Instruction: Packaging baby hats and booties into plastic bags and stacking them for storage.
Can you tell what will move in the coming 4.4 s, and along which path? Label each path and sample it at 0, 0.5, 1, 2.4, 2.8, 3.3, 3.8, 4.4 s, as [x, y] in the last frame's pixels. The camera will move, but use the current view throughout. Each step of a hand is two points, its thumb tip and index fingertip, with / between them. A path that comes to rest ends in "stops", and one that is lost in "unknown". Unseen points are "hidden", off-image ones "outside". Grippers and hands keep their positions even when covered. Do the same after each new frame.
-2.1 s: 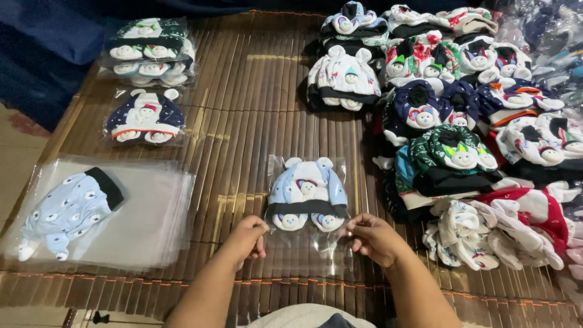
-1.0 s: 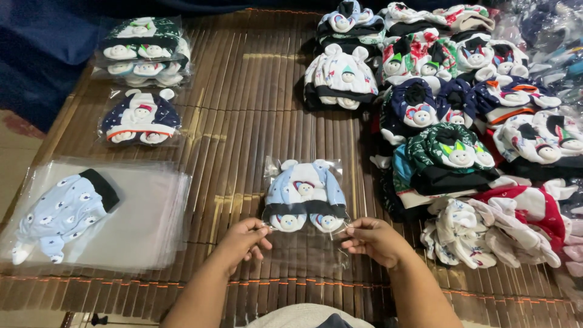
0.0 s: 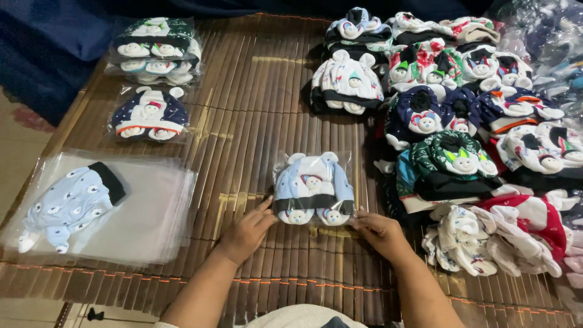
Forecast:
left hand: [271, 220]/[275, 219] [271, 232]/[275, 227] [272, 222]/[266, 225] [313, 197]/[313, 166] [311, 196]/[313, 166] [311, 193]/[312, 169] [310, 194]/[311, 169] [302, 174]/[295, 157]
right hand: [357, 227]/[355, 223] [352, 238]/[353, 224] [355, 228]/[359, 226] [317, 191]/[323, 167] [316, 190]/[320, 167] [316, 189]/[319, 171] [316, 189]/[320, 172] [334, 176]/[337, 162]

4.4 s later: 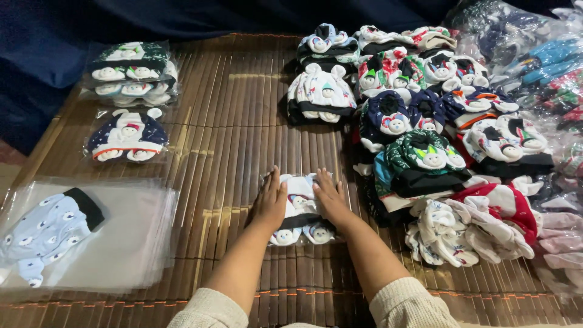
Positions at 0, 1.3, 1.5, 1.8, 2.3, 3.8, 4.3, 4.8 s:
left hand: [284, 183]/[276, 168] [297, 195]/[295, 178] [298, 195]/[293, 177] [292, 188]/[276, 174] [295, 194]/[290, 174] [302, 201]/[290, 177] [305, 213]/[295, 187] [299, 208]/[290, 185]
right hand: [315, 183]/[318, 169] [299, 195]/[299, 179] [300, 195]/[299, 177] [302, 188]/[311, 174] [301, 193]/[306, 173] [303, 201]/[307, 175] [304, 216]/[303, 188] [309, 206]/[310, 184]

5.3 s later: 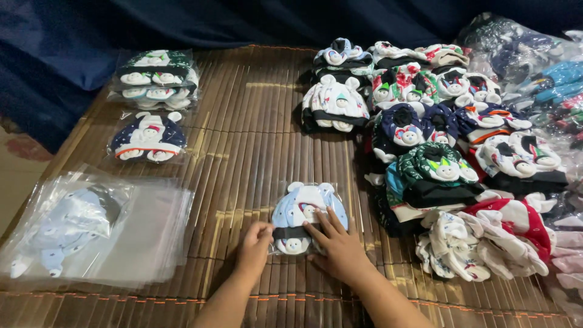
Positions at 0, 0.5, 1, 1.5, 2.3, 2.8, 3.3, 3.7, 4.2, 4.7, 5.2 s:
bagged light blue hat and booties set: [309, 218] [311, 218] [303, 231] [223, 181] [159, 147] [146, 140] stops
left hand: [270, 232]/[273, 229] [265, 231]/[290, 243] [273, 244]/[278, 235] [198, 200]/[197, 187] [124, 154]/[127, 150] [107, 146]/[88, 135] [179, 145]/[159, 130] [180, 144]/[158, 124] [289, 192]/[281, 172] [296, 205]/[282, 184] [297, 206]/[284, 184]
right hand: [311, 258]/[306, 221] [315, 254]/[312, 227] [310, 274]/[303, 246] [310, 246]/[313, 219] [311, 248]/[315, 221] [311, 248]/[315, 219] [311, 249]/[314, 219] [310, 247]/[314, 220] [309, 247]/[312, 219] [325, 191]/[324, 179] [338, 131]/[337, 107]

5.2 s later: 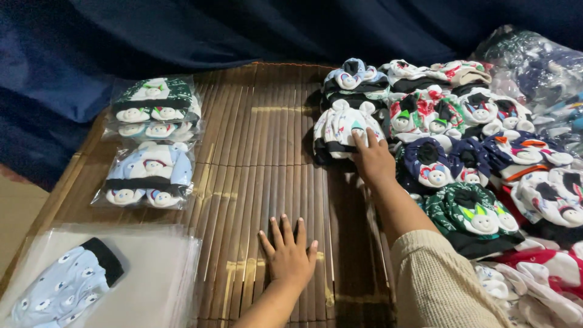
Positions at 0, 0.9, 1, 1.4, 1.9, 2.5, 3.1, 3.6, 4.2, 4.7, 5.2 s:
white baby hat with ears and black brim: [347, 128] [349, 124] [349, 124] [349, 125] [345, 175] [335, 254] [331, 249] [323, 241] [319, 237] [315, 250] [315, 250]
white bootie with snowman face: [338, 155] [338, 155] hidden hidden hidden hidden hidden hidden [302, 264] [303, 267] [248, 240]
white bootie with snowman face: hidden hidden hidden hidden hidden hidden [343, 287] [342, 279] [335, 279] [363, 269] [359, 257]
left hand: [315, 243]/[299, 218] [317, 243]/[300, 218] [318, 244]/[299, 218] [319, 243]/[299, 218] [314, 241]/[298, 220] [316, 278]/[317, 262] [321, 279]/[324, 269] [303, 261]/[314, 250] [296, 262]/[288, 253] [289, 267]/[293, 258] [250, 267]/[252, 256]
right hand: [355, 157]/[355, 132] [354, 144]/[346, 130] [340, 156]/[344, 131] [358, 146]/[351, 132] [341, 185]/[334, 166] [324, 297]/[317, 276] [352, 279]/[354, 253] [356, 275]/[354, 262] [338, 292]/[341, 276] [379, 260]/[371, 255] [361, 270]/[357, 255]

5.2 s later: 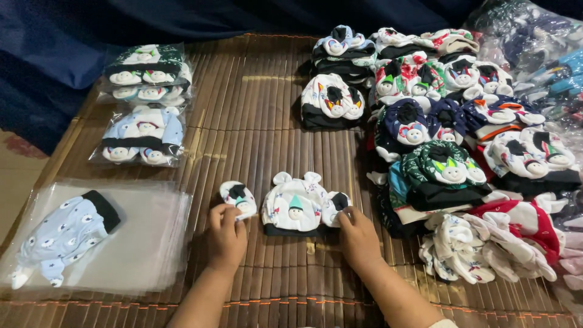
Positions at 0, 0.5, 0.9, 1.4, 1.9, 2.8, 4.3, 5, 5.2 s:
white baby hat with ears and black brim: [295, 207] [295, 207] [297, 203] [294, 214] [294, 216] [304, 231] [300, 213] stops
white bootie with snowman face: [336, 209] [348, 208] stops
left hand: [239, 223]/[240, 213] [262, 223]/[264, 208] [279, 180]/[273, 177] [277, 173]/[272, 173] [280, 185]/[277, 181] [273, 191]/[271, 190] [299, 216]/[295, 191] [297, 252]/[299, 223] [294, 249]/[302, 226]
right hand: [342, 228]/[339, 214] [328, 242]/[333, 213] [311, 238]/[309, 225] [306, 262]/[304, 251] [310, 186]/[317, 179] [323, 198]/[326, 189] [302, 221]/[304, 195] [332, 241]/[336, 213] [351, 234]/[345, 213]

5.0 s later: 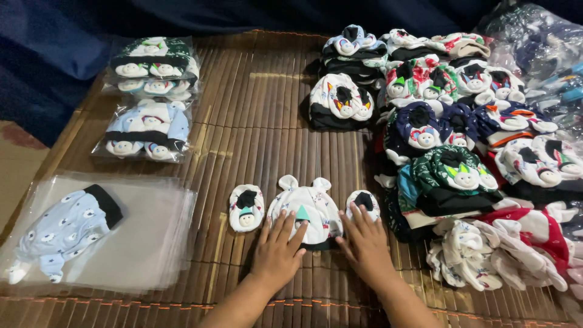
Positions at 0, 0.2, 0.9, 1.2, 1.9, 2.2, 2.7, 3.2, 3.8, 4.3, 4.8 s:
white baby hat with ears and black brim: [304, 214] [304, 214] [307, 208] [309, 207] [313, 205] [312, 206] [311, 207] [307, 207] [307, 205] [307, 207] [314, 209]
white bootie with snowman face: [363, 210] [361, 208] [362, 215] [314, 233] [321, 237] [323, 239] [327, 241] [325, 242] [320, 240] [321, 242] [336, 242]
left hand: [303, 250]/[305, 221] [299, 248]/[308, 224] [303, 225]/[304, 212] [300, 221]/[305, 208] [310, 222]/[313, 209] [310, 231]/[313, 219] [300, 234]/[308, 217] [288, 224]/[294, 216] [284, 232]/[291, 213] [284, 233]/[290, 213] [280, 227]/[286, 217]
right hand: [338, 241]/[342, 212] [357, 234]/[351, 213] [370, 229]/[371, 215] [309, 266]/[307, 249] [322, 254]/[321, 239] [326, 248]/[327, 236] [342, 242]/[341, 229] [339, 237]/[341, 232] [327, 253]/[328, 239] [336, 248]/[335, 240] [259, 230]/[257, 211]

